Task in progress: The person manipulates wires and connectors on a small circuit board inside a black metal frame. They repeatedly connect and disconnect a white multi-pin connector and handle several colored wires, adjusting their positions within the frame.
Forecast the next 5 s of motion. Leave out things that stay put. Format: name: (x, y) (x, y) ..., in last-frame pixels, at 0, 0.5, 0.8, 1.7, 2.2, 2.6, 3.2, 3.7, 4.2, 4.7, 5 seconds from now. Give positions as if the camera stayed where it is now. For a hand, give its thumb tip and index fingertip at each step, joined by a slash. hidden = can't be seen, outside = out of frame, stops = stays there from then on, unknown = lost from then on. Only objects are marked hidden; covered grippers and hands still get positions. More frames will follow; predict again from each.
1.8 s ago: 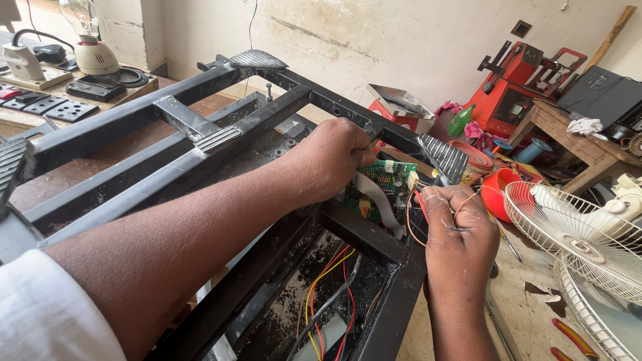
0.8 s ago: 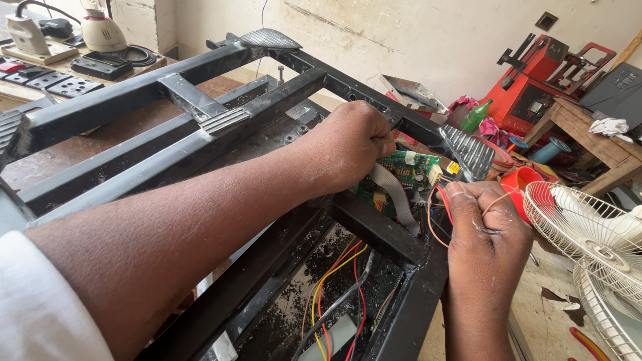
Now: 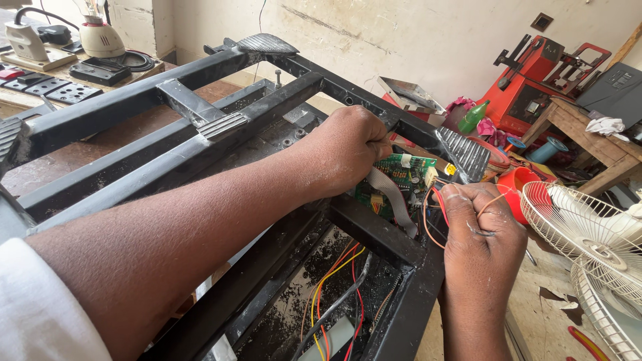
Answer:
colored wires with white connector: (439, 202) (438, 202) (440, 203) (462, 216) (467, 213) (468, 210) (467, 211) (467, 210) (466, 210) (463, 212) (456, 220)
right hand: (450, 191)/(441, 196) (449, 191)/(442, 197) (451, 191)/(442, 196) (577, 242)/(542, 240) (569, 252)/(548, 233) (569, 245)/(546, 234) (571, 246)/(545, 236) (582, 242)/(553, 235) (576, 244)/(546, 236) (565, 249)/(538, 231) (540, 250)/(516, 227)

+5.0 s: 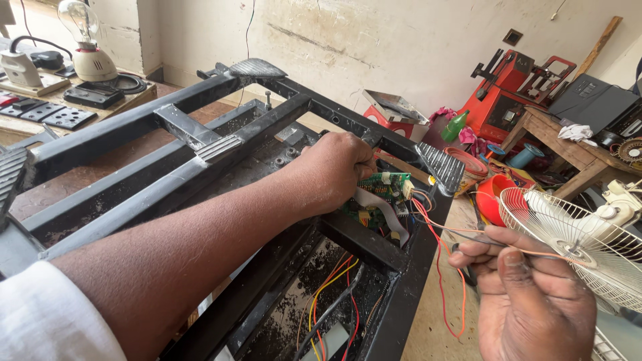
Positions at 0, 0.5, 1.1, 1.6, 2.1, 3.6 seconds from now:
colored wires with white connector: (438, 228) (430, 179) (410, 178) (408, 176) (399, 175) (394, 169)
left hand: (372, 173)/(368, 178) (368, 175)/(366, 177) (363, 169)/(363, 176) (386, 145)/(380, 149) (398, 146)/(380, 154) (397, 149)/(390, 143)
right hand: (513, 253)/(491, 233) (423, 175)/(410, 170) (408, 176)/(393, 176) (399, 177)/(384, 196) (388, 180)/(377, 203) (405, 181)/(401, 166)

